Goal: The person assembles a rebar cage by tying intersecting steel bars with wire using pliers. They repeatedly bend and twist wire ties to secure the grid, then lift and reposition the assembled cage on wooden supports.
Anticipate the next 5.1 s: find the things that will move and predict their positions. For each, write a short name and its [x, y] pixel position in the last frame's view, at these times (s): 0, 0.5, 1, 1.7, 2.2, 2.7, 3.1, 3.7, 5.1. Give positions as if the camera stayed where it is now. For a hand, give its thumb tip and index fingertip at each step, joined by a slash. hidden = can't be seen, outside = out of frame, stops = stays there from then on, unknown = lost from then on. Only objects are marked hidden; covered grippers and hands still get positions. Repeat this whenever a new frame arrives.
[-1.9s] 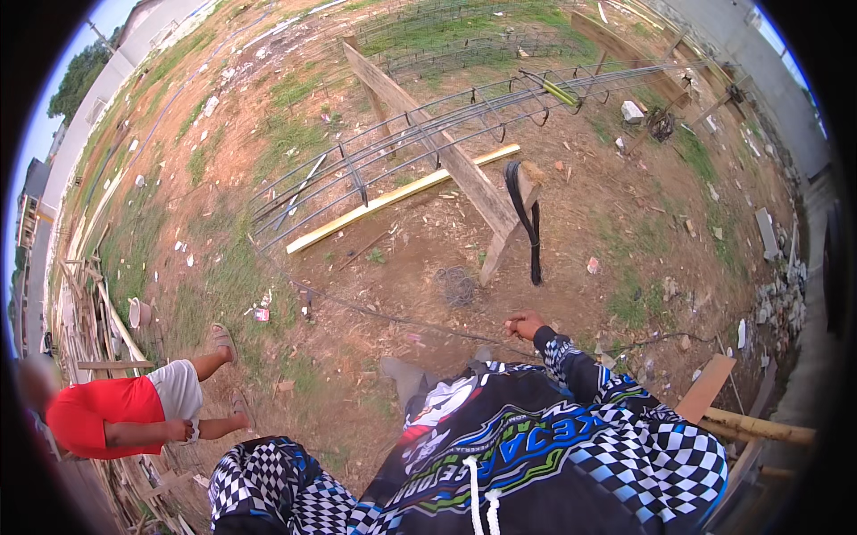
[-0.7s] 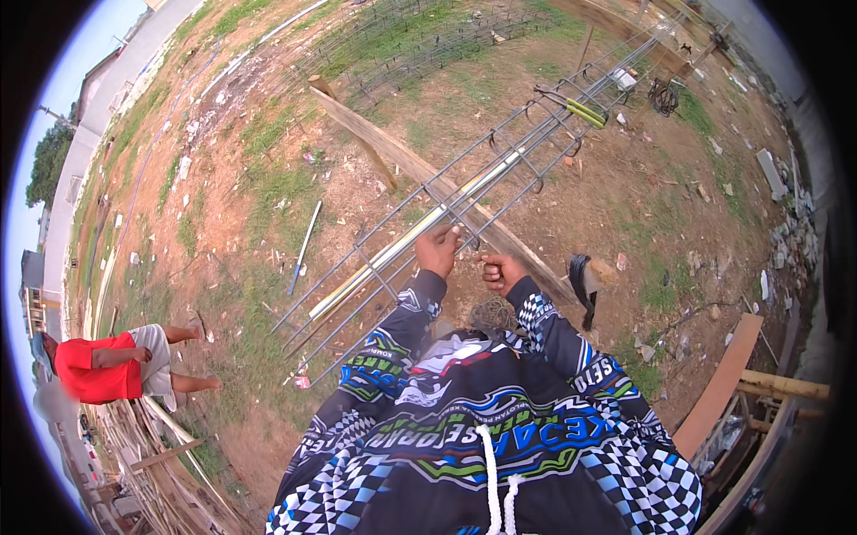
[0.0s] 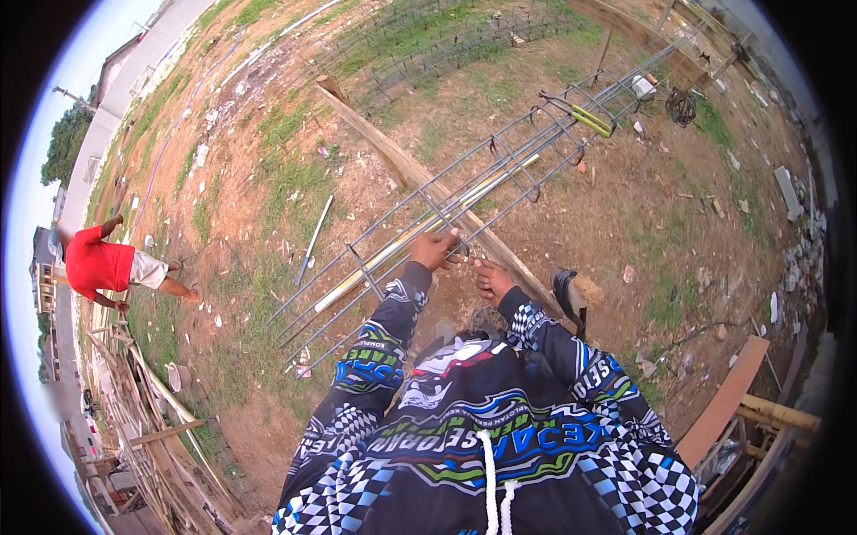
thin tie wire: [466, 259] [473, 252] [478, 237] [480, 230] [475, 231] [487, 234] [481, 242] [486, 254] [461, 250]
left hand: [457, 234]/[456, 243] [468, 237]/[462, 250] [472, 233]/[467, 248] [474, 231]/[469, 243] [476, 232]/[474, 240] [484, 227]/[478, 244] [478, 231]/[472, 244] [480, 233]/[474, 248] [461, 235]/[461, 245]
right hand: [475, 263]/[468, 264] [479, 259]/[479, 259] [488, 241]/[491, 238] [487, 227]/[492, 225] [478, 222]/[483, 205] [495, 238]/[497, 233] [487, 258]/[485, 238] [489, 270]/[495, 269] [585, 134]/[583, 113]

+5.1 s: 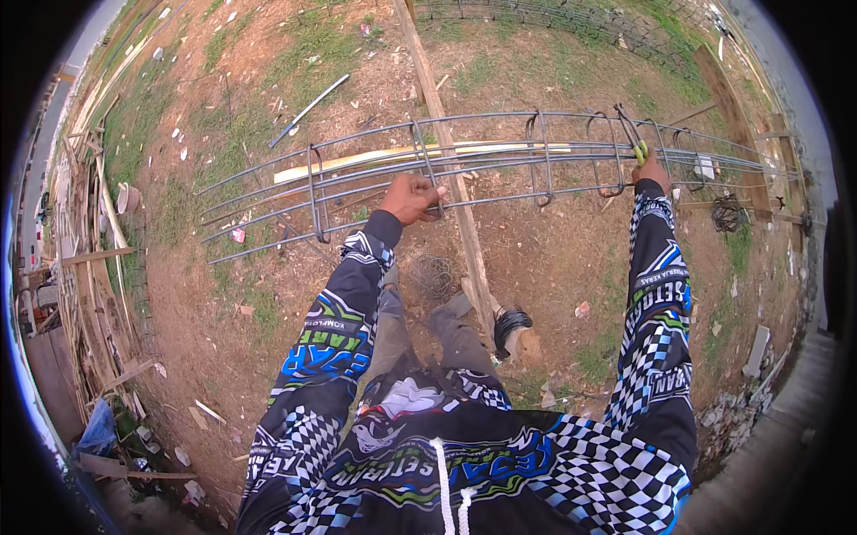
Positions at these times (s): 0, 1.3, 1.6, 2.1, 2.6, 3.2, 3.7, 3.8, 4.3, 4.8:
green-handled pliers: [635, 140] [447, 269] [433, 268] [501, 238] [492, 248] [494, 233] [486, 225] [479, 205] [488, 264] [472, 205]
steel rebar cage: [462, 163] [480, 165] [480, 161] [466, 165] stops
thin tie wire: [439, 203] hidden hidden [467, 215] [470, 215] [474, 218] hidden hidden hidden hidden
left hand: [449, 188]/[443, 197] [440, 129]/[441, 125] [437, 124]/[437, 116] [469, 207]/[459, 222] [473, 209]/[462, 222] [476, 212]/[466, 228] [472, 184]/[471, 221] [470, 180]/[472, 220] [484, 197]/[476, 231] [481, 192]/[473, 228]
right hand: [638, 172]/[650, 153] [443, 300]/[454, 286] [435, 304]/[444, 289] [526, 281]/[527, 249] [523, 286]/[521, 265] [524, 263]/[531, 252] [522, 255]/[528, 246] [511, 227]/[520, 217] [486, 297]/[507, 299] [499, 232]/[530, 229]

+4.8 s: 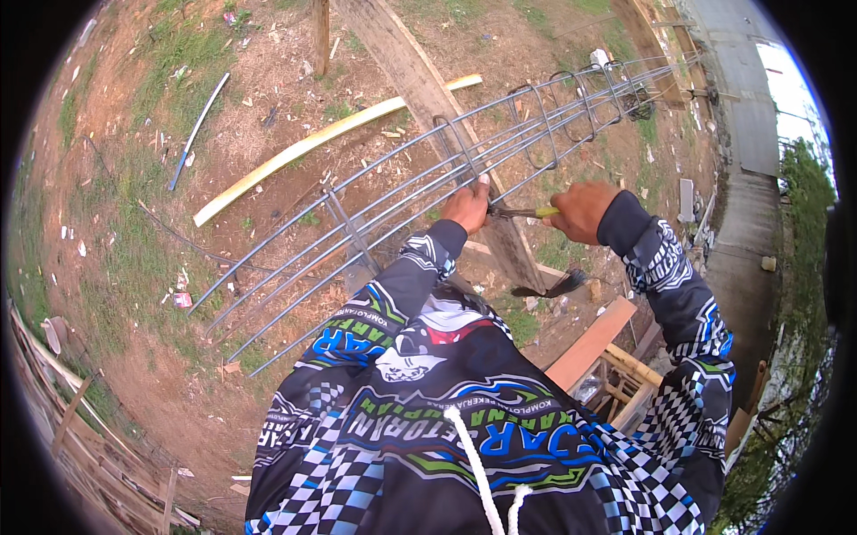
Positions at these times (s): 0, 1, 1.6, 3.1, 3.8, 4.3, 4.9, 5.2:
green-handled pliers: [530, 213] [547, 247] [546, 244] [560, 253] [568, 229] [552, 268] [510, 258] [479, 262]
left hand: [487, 178]/[475, 207] [491, 183]/[479, 221] [495, 186]/[482, 221] [548, 258]/[559, 235] [551, 247]/[559, 228] [566, 213]/[568, 184] [450, 120]/[434, 117] [455, 121]/[440, 118]
right hand: [550, 226]/[565, 213] [570, 280]/[563, 266] [572, 271]/[566, 249] [573, 269]/[584, 260] [578, 240]/[590, 233] [556, 268]/[561, 274] [499, 274]/[499, 271] [478, 279]/[477, 280]

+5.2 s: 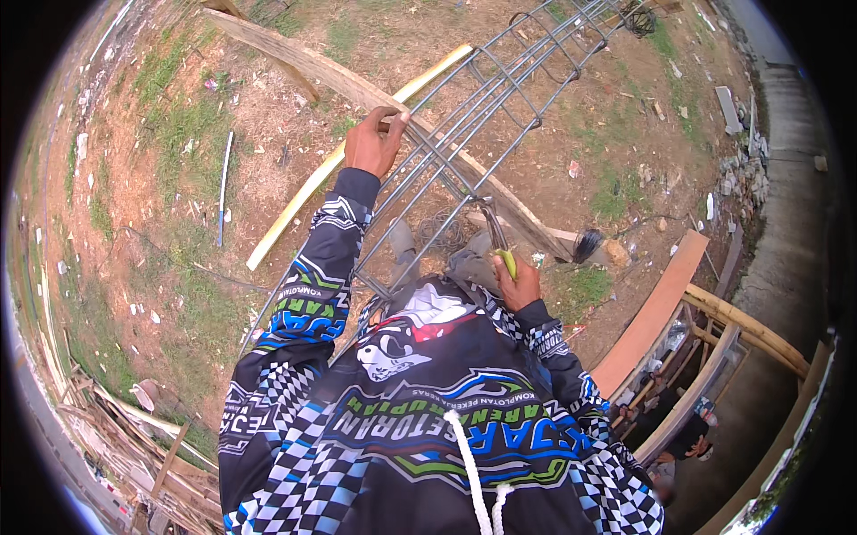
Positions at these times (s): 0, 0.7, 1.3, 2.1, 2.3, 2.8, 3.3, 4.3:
green-handled pliers: [498, 238] [500, 224] [498, 224] [692, 135] [594, 63] [549, 82] stops
steel rebar cage: [449, 144] [447, 139] [447, 138] [460, 127] [443, 128] stops
left hand: [404, 114]/[395, 115] [407, 114]/[388, 125] [403, 113]/[388, 117] [396, 202]/[383, 191] [425, 247]/[412, 240] [429, 252]/[416, 243] [453, 71]/[445, 42] [529, 210]/[532, 219]
right hand: [498, 257]/[500, 257] [496, 248]/[500, 252] [494, 249]/[493, 246] [659, 110]/[658, 97] [580, 59]/[578, 60] [515, 117]/[509, 78] [510, 119]/[490, 83] [579, 267]/[582, 222]

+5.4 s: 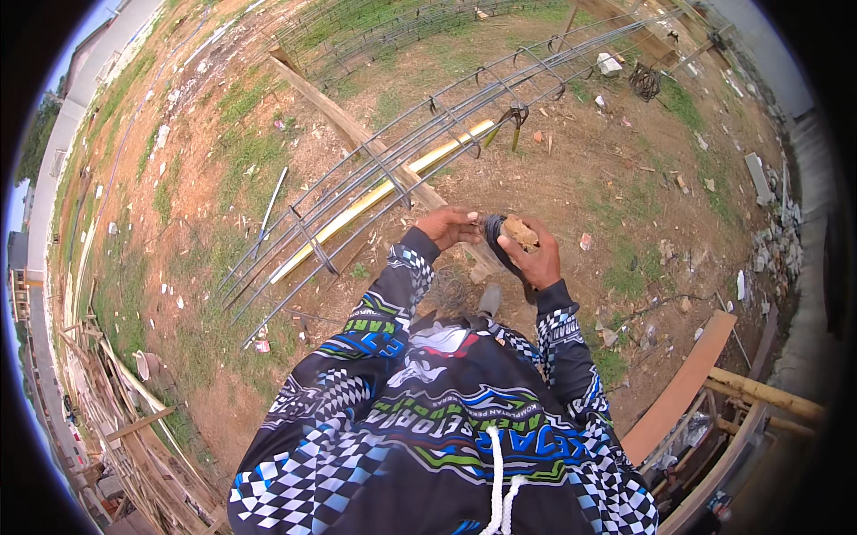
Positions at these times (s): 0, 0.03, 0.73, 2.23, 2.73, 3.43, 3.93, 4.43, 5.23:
long thin tie wire: [481, 222] [483, 221] [484, 213] [347, 215] [249, 199] [263, 186] [215, 171] [177, 147] [388, 118]
left hand: [476, 213]/[482, 218] [476, 213]/[483, 218] [476, 205]/[482, 203] [376, 287]/[370, 265] [198, 181]/[213, 164] [196, 173]/[209, 157] [128, 223]/[127, 213] [34, 236]/[31, 237] [364, 140]/[360, 140]
right hand: [505, 243]/[516, 220] [504, 243]/[516, 219] [494, 229]/[501, 208] [314, 138]/[308, 149] [275, 196]/[281, 208] [304, 173]/[309, 194] [300, 111]/[324, 140] [283, 82]/[280, 102] [411, 89]/[410, 94]

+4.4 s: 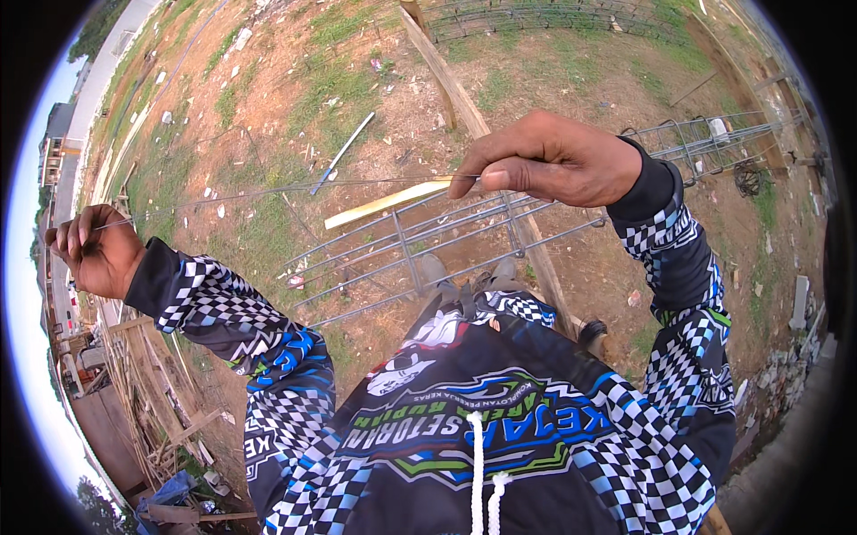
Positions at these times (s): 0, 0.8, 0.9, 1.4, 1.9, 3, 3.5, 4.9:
long thin tie wire: [281, 190] [523, 157] [524, 163] [487, 193] [484, 184] [477, 164] [488, 170] [477, 149]
left hand: [55, 241]/[51, 244] [488, 165]/[480, 159] [485, 173]/[480, 171] [457, 157]/[457, 172] [479, 170]/[476, 173] [479, 176]/[472, 175] [482, 169]/[475, 169] [502, 172]/[490, 175]
right hand: [486, 183]/[460, 185] [565, 147]/[559, 146] [572, 156]/[566, 155] [535, 210]/[520, 204] [502, 205]/[500, 201] [482, 163]/[484, 154] [502, 177]/[502, 169] [472, 128]/[472, 121]

